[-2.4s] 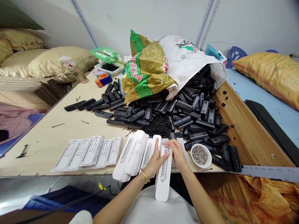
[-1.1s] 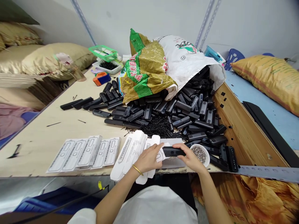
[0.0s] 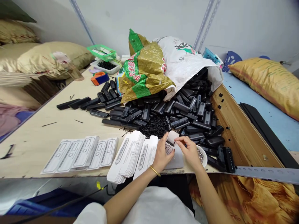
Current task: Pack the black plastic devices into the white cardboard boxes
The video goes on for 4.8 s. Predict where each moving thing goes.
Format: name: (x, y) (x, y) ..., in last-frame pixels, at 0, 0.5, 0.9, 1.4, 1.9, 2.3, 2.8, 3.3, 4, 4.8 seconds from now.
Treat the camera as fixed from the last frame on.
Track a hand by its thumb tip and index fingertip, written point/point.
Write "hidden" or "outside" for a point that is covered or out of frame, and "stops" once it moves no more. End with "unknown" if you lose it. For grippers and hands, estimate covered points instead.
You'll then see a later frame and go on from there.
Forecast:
white cardboard box: (170, 144) (169, 147) (167, 148) (94, 148) (96, 151) stops
black plastic device: hidden hidden hidden hidden hidden hidden (183, 122) (167, 138) (167, 142) (172, 143)
left hand: (171, 150)/(168, 134) (172, 151)/(166, 135) (170, 153)/(166, 138) (117, 135)/(112, 130) (145, 145)/(144, 144) (173, 127)/(173, 123) (177, 126)/(178, 122) (167, 138)/(165, 137) (165, 141)/(164, 141) (150, 158)/(152, 152)
right hand: (179, 140)/(178, 139) (168, 146)/(166, 145) (169, 154)/(165, 146) (179, 147)/(177, 143) (150, 151)/(150, 142) (190, 148)/(189, 148) (193, 150)/(192, 151) (186, 148)/(186, 149) (175, 152)/(173, 150) (156, 147)/(154, 142)

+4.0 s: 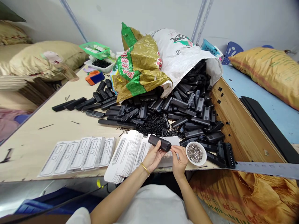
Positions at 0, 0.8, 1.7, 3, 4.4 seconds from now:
white cardboard box: hidden (146, 156) (157, 167) (168, 166) (148, 144)
black plastic device: (159, 142) (163, 143) (163, 143) (163, 143) (145, 144)
left hand: (162, 140)/(162, 140) (148, 157)/(150, 151) (162, 152)/(161, 140) (168, 166)/(172, 154) (152, 149)/(149, 135)
right hand: (172, 150)/(170, 148) (154, 146)/(152, 141) (165, 142)/(163, 139) (170, 142)/(169, 146) (161, 132)/(164, 135)

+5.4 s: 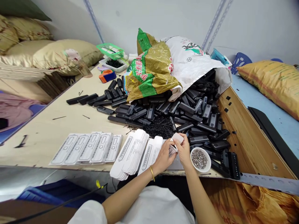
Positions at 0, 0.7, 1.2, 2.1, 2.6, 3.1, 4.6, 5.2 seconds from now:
white cardboard box: (174, 145) (172, 146) (150, 146) (111, 147) stops
black plastic device: hidden hidden hidden hidden (162, 143) (161, 145) (170, 139) (172, 139)
right hand: (174, 140)/(175, 137) (176, 151)/(175, 141) (193, 146)/(192, 144) (193, 149)/(193, 148) (176, 150)/(176, 149) (174, 151)/(173, 152) (195, 151)/(194, 149) (167, 148)/(165, 148)

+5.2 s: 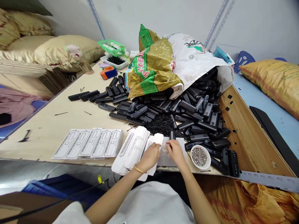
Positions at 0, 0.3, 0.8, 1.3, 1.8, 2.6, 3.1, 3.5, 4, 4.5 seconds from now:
white cardboard box: (152, 153) (151, 154) (160, 169) (163, 172) (158, 169) (167, 160) (161, 145) (163, 144) (166, 141) (171, 143)
black plastic device: (172, 136) (172, 136) (172, 136) (172, 136) (172, 136) (172, 136) (187, 138) (168, 137) hidden hidden
left hand: (161, 151)/(162, 147) (150, 155)/(153, 153) (166, 151)/(170, 146) (168, 148)/(164, 145) (169, 153)/(160, 135) (167, 158)/(166, 145) (160, 154)/(159, 142) (165, 151)/(163, 138) (168, 148)/(165, 134) (170, 151)/(169, 133)
right hand: (167, 145)/(165, 144) (158, 145)/(159, 141) (174, 142)/(176, 143) (170, 143)/(169, 146) (167, 143)/(166, 146) (170, 143)/(167, 143) (186, 139)/(188, 131) (178, 129)/(174, 130) (177, 132)/(175, 133) (187, 142)/(179, 145)

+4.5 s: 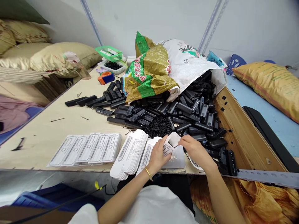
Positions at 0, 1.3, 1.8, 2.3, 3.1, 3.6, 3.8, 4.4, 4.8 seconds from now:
white cardboard box: (169, 145) (172, 148) (86, 144) stops
white cardboard box: hidden hidden hidden hidden hidden hidden hidden (153, 160) (157, 164)
black plastic device: hidden hidden hidden (138, 113) (159, 142) (167, 145) (179, 145) (176, 138) (176, 138)
left hand: (169, 152)/(167, 135) (174, 153)/(171, 139) (111, 131)/(106, 125) (139, 118)/(139, 112) (160, 140)/(161, 140) (173, 154)/(173, 145) (178, 152)/(179, 145) (151, 158)/(153, 144) (163, 157)/(171, 158)
right hand: (184, 143)/(177, 146) (174, 151)/(173, 142) (196, 150)/(196, 152) (195, 150)/(196, 150) (172, 150)/(169, 151) (186, 152)/(184, 151) (196, 150)/(193, 151) (160, 147)/(161, 146) (168, 141)/(170, 143)

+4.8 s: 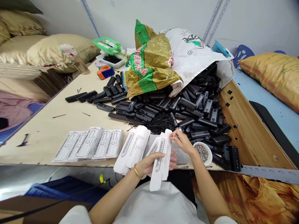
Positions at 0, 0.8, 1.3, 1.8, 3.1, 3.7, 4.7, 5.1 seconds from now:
white cardboard box: (160, 161) (165, 165) (165, 166) (172, 152) (167, 142) (166, 139) (175, 142) (179, 144)
black plastic device: (180, 131) (180, 131) (180, 131) (180, 131) (166, 143) hidden hidden hidden
left hand: (166, 153)/(173, 154) (171, 151)/(167, 139) (172, 153)/(163, 138) (172, 154)/(170, 137) (171, 150)/(166, 138) (167, 145)/(164, 131) (178, 149)/(175, 142) (183, 152)/(176, 133)
right hand: (171, 137)/(173, 139) (170, 140)/(170, 145) (169, 139)/(171, 143) (181, 140)/(179, 141) (174, 130)/(172, 131) (193, 133)/(193, 136) (184, 135)/(182, 136) (180, 147)/(179, 144)

